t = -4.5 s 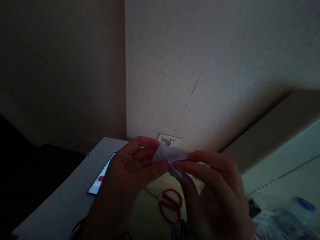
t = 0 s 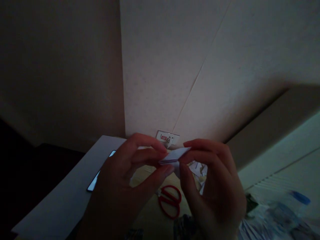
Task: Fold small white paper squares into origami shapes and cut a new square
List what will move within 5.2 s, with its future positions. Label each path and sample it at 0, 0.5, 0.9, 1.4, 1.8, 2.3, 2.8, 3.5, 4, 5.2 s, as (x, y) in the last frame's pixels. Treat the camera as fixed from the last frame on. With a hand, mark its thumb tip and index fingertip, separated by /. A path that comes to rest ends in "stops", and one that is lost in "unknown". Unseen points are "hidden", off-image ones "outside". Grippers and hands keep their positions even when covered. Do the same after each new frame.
folded white origami paper: (174, 157) (174, 150) (174, 151) (174, 147) (174, 148) (174, 150) (176, 152) (170, 159) (174, 157) (175, 157)
left hand: (167, 163)/(166, 157) (161, 159)/(171, 160) (164, 159)/(172, 161) (163, 159)/(175, 159) (164, 160)/(174, 160) (161, 159)/(171, 160) (163, 160)/(172, 161) (171, 156)/(162, 143) (169, 164)/(172, 149) (164, 157)/(164, 143)
right hand: (183, 162)/(179, 165) (186, 160)/(185, 161) (181, 160)/(179, 160) (182, 158)/(180, 158) (181, 159)/(179, 160) (180, 159)/(178, 158) (188, 159)/(182, 160) (178, 165)/(175, 162) (178, 160)/(178, 159) (180, 156)/(178, 162)

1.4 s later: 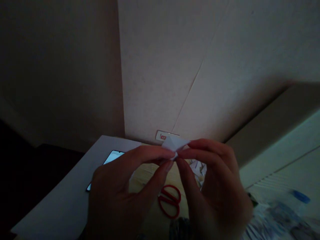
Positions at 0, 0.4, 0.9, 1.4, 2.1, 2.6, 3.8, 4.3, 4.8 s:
folded white origami paper: (174, 146) (175, 148) (174, 149) (176, 152) (171, 158) (174, 157) (176, 156) (173, 168) (172, 161)
left hand: (164, 159)/(175, 158) (164, 160)/(175, 160) (161, 159)/(171, 159) (163, 160)/(172, 160) (171, 156)/(162, 143) (169, 164)/(173, 149) (164, 157)/(164, 142) (162, 157)/(174, 161) (160, 150)/(168, 156)
right hand: (183, 158)/(180, 158) (182, 159)/(180, 160) (181, 159)/(179, 158) (188, 158)/(183, 160) (179, 165)/(175, 162) (178, 160)/(179, 159) (181, 156)/(179, 161) (175, 168)/(175, 155) (171, 171)/(171, 163)

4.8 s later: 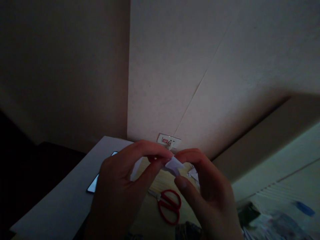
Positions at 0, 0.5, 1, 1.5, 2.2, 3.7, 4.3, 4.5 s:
folded white origami paper: (174, 165) (173, 161) (175, 157) (174, 154) (174, 160) (173, 162) (170, 157) (171, 158)
left hand: (163, 155)/(171, 160) (167, 164)/(180, 157) (167, 160)/(174, 164) (164, 159)/(172, 162) (165, 161)/(167, 161) (173, 168)/(171, 147) (162, 161)/(171, 152) (163, 160)/(172, 154)
right hand: (173, 175)/(173, 167) (179, 161)/(178, 166) (179, 161)/(177, 171) (180, 161)/(177, 167) (180, 163)/(178, 170) (182, 164)/(184, 169) (179, 164)/(176, 165) (179, 161)/(177, 167)

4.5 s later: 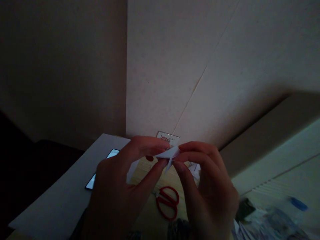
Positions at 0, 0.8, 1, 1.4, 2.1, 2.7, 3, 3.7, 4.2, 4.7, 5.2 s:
folded white origami paper: (170, 155) (171, 154) (172, 152) (174, 149) (176, 154) (178, 154) (177, 155) (174, 151) (173, 157) (171, 166) (172, 177)
left hand: (162, 157)/(171, 150) (174, 159)/(157, 146) (169, 159)/(169, 161) (170, 155)/(175, 157) (165, 161)/(170, 168) (165, 159)/(175, 164) (164, 163)/(174, 170) (172, 161)/(167, 142) (171, 160)/(173, 164) (172, 169)/(168, 175) (175, 168)/(172, 174)
right hand: (178, 158)/(176, 163) (177, 158)/(178, 170) (178, 156)/(176, 167) (181, 155)/(178, 165) (179, 161)/(181, 170) (178, 161)/(180, 172) (178, 163)/(180, 171) (175, 159)/(185, 156) (176, 164)/(190, 156) (179, 164)/(194, 156) (179, 164)/(189, 158)

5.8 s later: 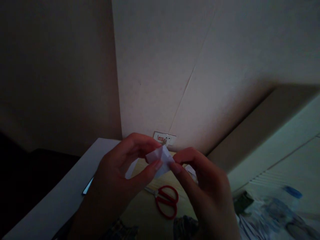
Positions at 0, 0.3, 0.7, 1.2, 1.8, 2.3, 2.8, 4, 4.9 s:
folded white origami paper: (161, 161) (161, 159) (158, 163) (157, 165) (158, 172) (165, 165) (165, 173) (171, 168) (166, 167)
left hand: (160, 157)/(159, 150) (162, 159)/(160, 150) (160, 158)/(157, 151) (161, 161)/(160, 151) (166, 160)/(163, 147) (170, 164)/(165, 142) (159, 153)/(172, 154) (163, 158)/(167, 159) (158, 148)/(163, 160)
right hand: (168, 162)/(170, 171) (169, 162)/(171, 174) (167, 163)/(167, 173) (164, 165)/(164, 181) (165, 168)/(167, 187) (174, 161)/(176, 185) (176, 159)/(176, 180) (177, 164)/(171, 166) (181, 170)/(165, 163)

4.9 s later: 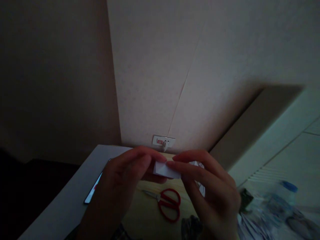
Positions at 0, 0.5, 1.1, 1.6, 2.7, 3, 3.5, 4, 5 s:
folded white origami paper: (166, 170) (166, 167) (165, 168) (165, 167) (165, 163) (162, 162) (164, 162) (165, 168) (164, 167)
left hand: (158, 153)/(164, 164) (165, 161)/(165, 161) (163, 161)/(165, 161) (162, 160)/(166, 159) (161, 158)/(166, 154) (160, 158)/(165, 155) (161, 161)/(164, 157) (160, 162)/(165, 160) (161, 163)/(165, 161)
right hand: (181, 172)/(165, 166) (178, 170)/(172, 161) (178, 166)/(172, 167) (176, 165)/(171, 165) (175, 163)/(169, 163) (170, 165)/(167, 163) (169, 167)/(165, 165) (171, 169)/(160, 161) (167, 165)/(164, 165)

